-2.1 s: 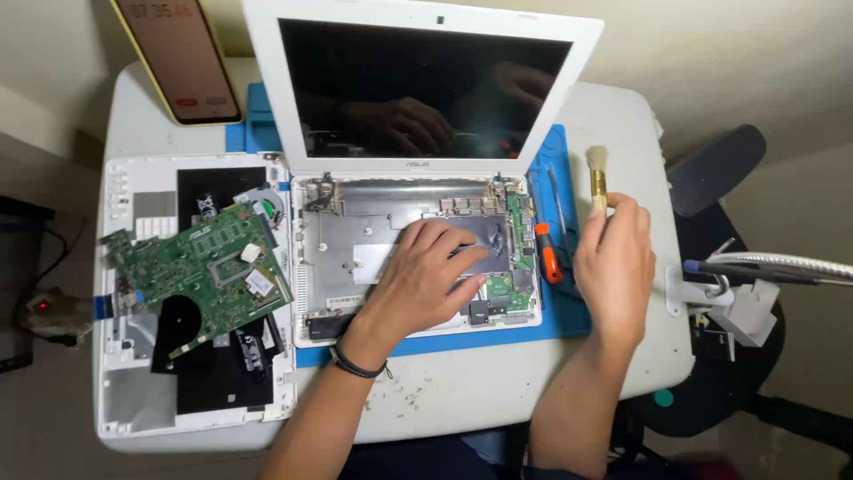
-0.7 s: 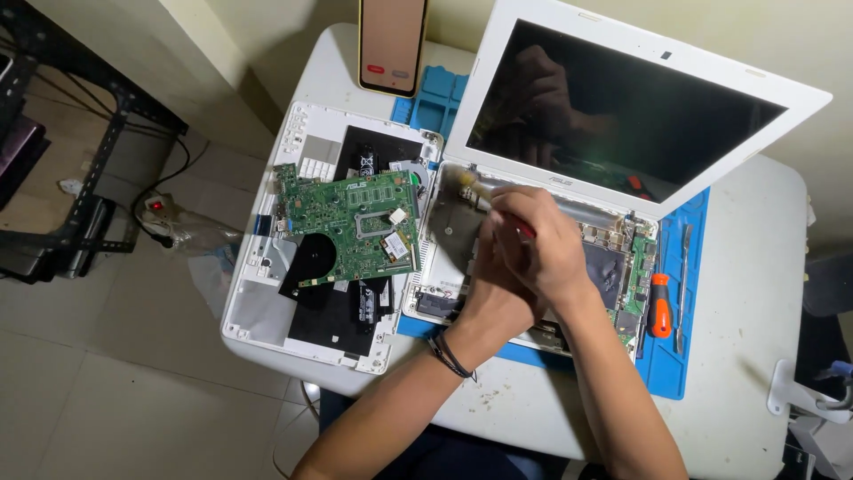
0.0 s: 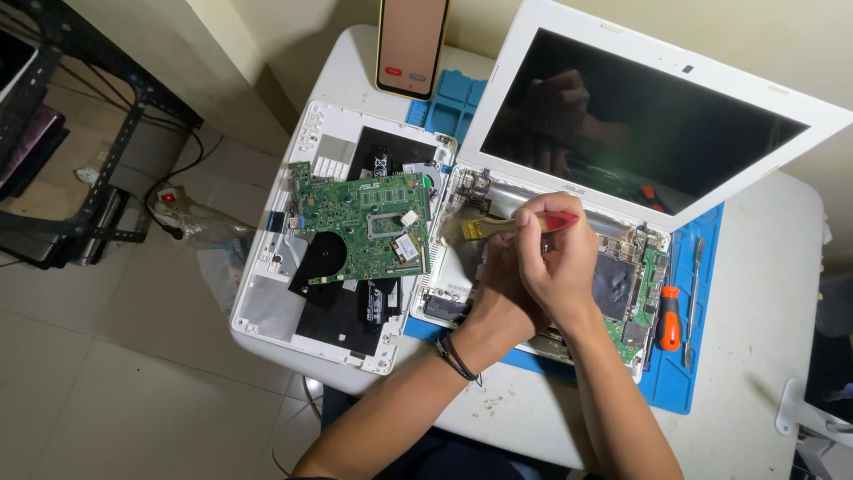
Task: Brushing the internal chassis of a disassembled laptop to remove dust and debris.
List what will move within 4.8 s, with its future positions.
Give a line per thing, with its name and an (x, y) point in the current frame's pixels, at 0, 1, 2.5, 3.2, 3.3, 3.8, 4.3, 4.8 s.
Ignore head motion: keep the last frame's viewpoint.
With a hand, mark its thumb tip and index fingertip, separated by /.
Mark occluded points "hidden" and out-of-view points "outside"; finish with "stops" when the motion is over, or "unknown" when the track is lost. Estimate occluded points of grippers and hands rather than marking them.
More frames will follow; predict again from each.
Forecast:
wooden paintbrush with red-tipped handle: (512, 225) (518, 200) (529, 231) (543, 206) (544, 209) (648, 235) (606, 239) (597, 253)
left hand: (553, 279)/(556, 246) (563, 276)/(558, 231) (548, 272)/(551, 251) (565, 282)/(556, 249) (565, 282)/(557, 245) (558, 282)/(550, 245) (536, 279)/(528, 267) (500, 294)/(507, 274)
right hand: (529, 211)/(530, 211) (532, 187)/(535, 191) (545, 236)/(540, 232) (579, 200)/(567, 196) (575, 197)/(571, 201) (672, 227)/(665, 229) (610, 249)/(606, 243) (619, 257)/(604, 251)

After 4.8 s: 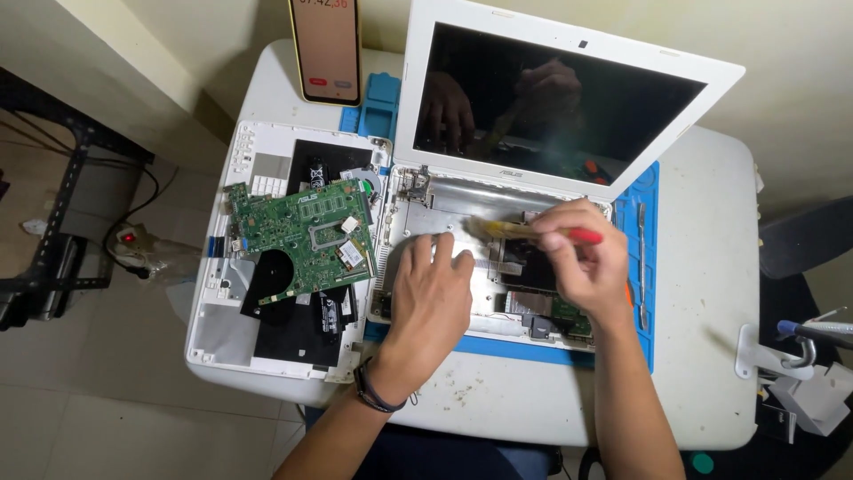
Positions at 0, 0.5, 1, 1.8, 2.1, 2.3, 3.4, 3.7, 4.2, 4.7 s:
wooden paintbrush with red-tipped handle: (530, 232) (521, 245) (535, 246) (556, 247) (536, 241) (537, 258) (535, 250) (531, 247) (532, 235) (528, 268)
left hand: (455, 286)/(459, 266) (458, 275)/(452, 264) (459, 276)/(451, 268) (459, 280)/(455, 262) (457, 281)/(455, 242) (444, 285)/(453, 228) (420, 259)/(433, 227) (418, 257)/(431, 225) (438, 258)/(438, 228) (440, 257)/(442, 229)
right hand: (549, 232)/(538, 229) (533, 250)/(526, 250) (555, 238)/(544, 243) (578, 242)/(563, 246) (562, 243)/(547, 237) (561, 244)/(546, 244) (569, 228)/(556, 233) (546, 231)/(549, 235) (562, 222)/(554, 228) (538, 243)/(540, 249)

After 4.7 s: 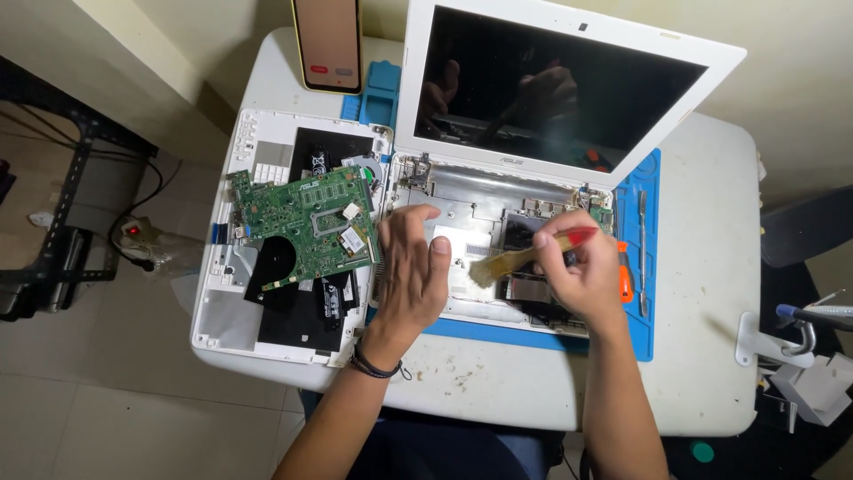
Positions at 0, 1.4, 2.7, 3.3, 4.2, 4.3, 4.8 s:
wooden paintbrush with red-tipped handle: (529, 255) (546, 225) (439, 190) (432, 197) (431, 183) (437, 201) (457, 218)
left hand: (441, 243)/(443, 216) (463, 261)/(456, 265) (459, 272)/(453, 268) (459, 273)/(455, 261) (457, 274)/(453, 265) (458, 278)/(455, 266) (466, 276)/(460, 264)
right hand: (540, 230)/(542, 236) (569, 210)/(565, 213) (451, 185)/(442, 186) (442, 200)/(432, 198) (444, 194)/(435, 192) (449, 209)/(441, 211) (469, 233)/(463, 227)

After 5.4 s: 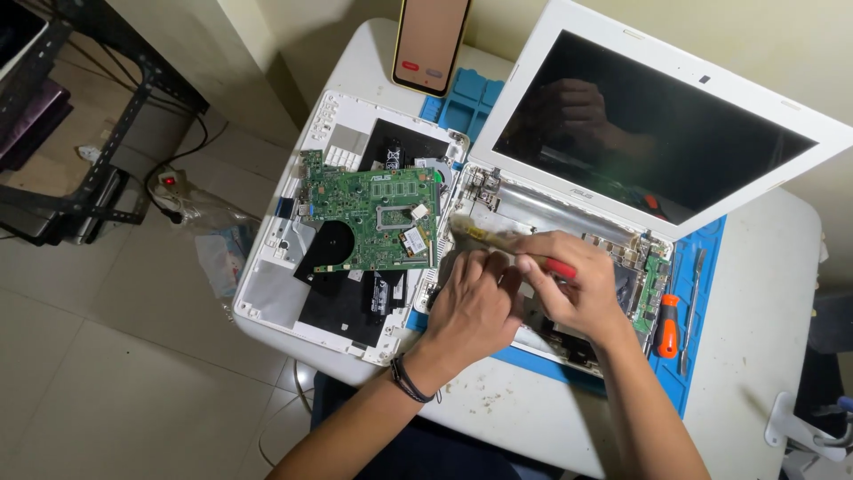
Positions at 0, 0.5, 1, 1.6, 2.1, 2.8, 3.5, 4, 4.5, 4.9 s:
wooden paintbrush with red-tipped handle: (508, 245) (522, 223) (518, 233) (536, 252) (561, 267) (611, 291) (619, 308) (593, 320) (586, 312) (590, 282)
left hand: (513, 300)/(509, 283) (508, 300)/(507, 286) (505, 301)/(503, 294) (506, 302)/(504, 302) (510, 298)/(509, 297) (487, 301)/(508, 276) (516, 294)/(519, 278) stops
right hand: (517, 255)/(510, 251) (538, 230)/(527, 222) (533, 242)/(522, 232) (548, 243)/(536, 241) (577, 254)/(567, 257) (634, 280)/(617, 286) (633, 300)/(623, 302) (596, 324)/(588, 320) (588, 312)/(579, 313) (607, 272)/(594, 270)

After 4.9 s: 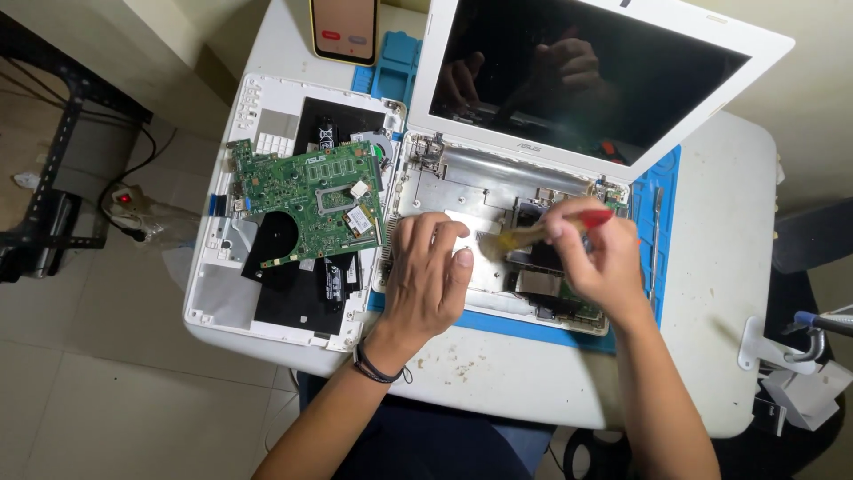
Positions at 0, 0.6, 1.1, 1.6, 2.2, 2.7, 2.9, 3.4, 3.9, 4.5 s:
wooden paintbrush with red-tipped handle: (541, 232) (525, 229) (542, 245) (563, 242) (534, 215) (552, 233) (548, 260) (526, 273) (574, 240) (493, 209)
left hand: (464, 254)/(469, 241) (463, 253)/(470, 234) (463, 252)/(470, 238) (462, 253)/(470, 238) (455, 252)/(467, 227) (457, 250)/(468, 232) (457, 250)/(468, 231) (455, 255)/(462, 244) (473, 286)/(474, 283) (492, 290)/(487, 294)
right hand: (555, 219)/(544, 220) (542, 214)/(534, 215) (539, 232)/(551, 253) (578, 226)/(571, 239) (547, 193)/(543, 197) (572, 228)/(563, 228) (553, 252)/(551, 252) (531, 259)/(526, 261) (596, 225)/(587, 225) (505, 183)/(500, 185)

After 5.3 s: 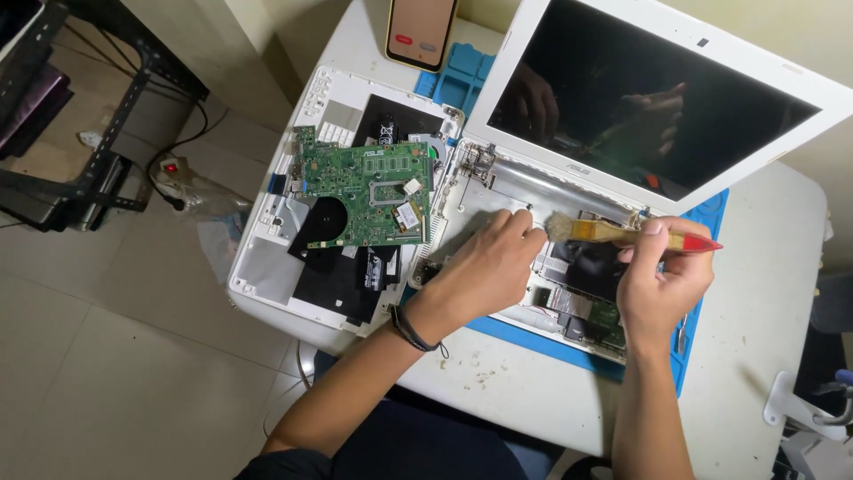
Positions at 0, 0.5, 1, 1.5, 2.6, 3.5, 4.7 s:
wooden paintbrush with red-tipped handle: (629, 236) (613, 242) (500, 254) (510, 242) (493, 274) (477, 261) (470, 281)
left hand: (513, 255)/(523, 260) (550, 166)/(516, 203) (559, 146)/(521, 183) (540, 145)/(516, 177) (537, 146)/(491, 199) (540, 146)/(500, 189) (540, 142)/(500, 190)
right hand: (659, 224)/(652, 233) (635, 232)/(627, 236) (493, 276)/(496, 262) (510, 274)/(508, 256) (510, 287)/(502, 279) (490, 250)/(485, 252) (482, 294)/(471, 288)

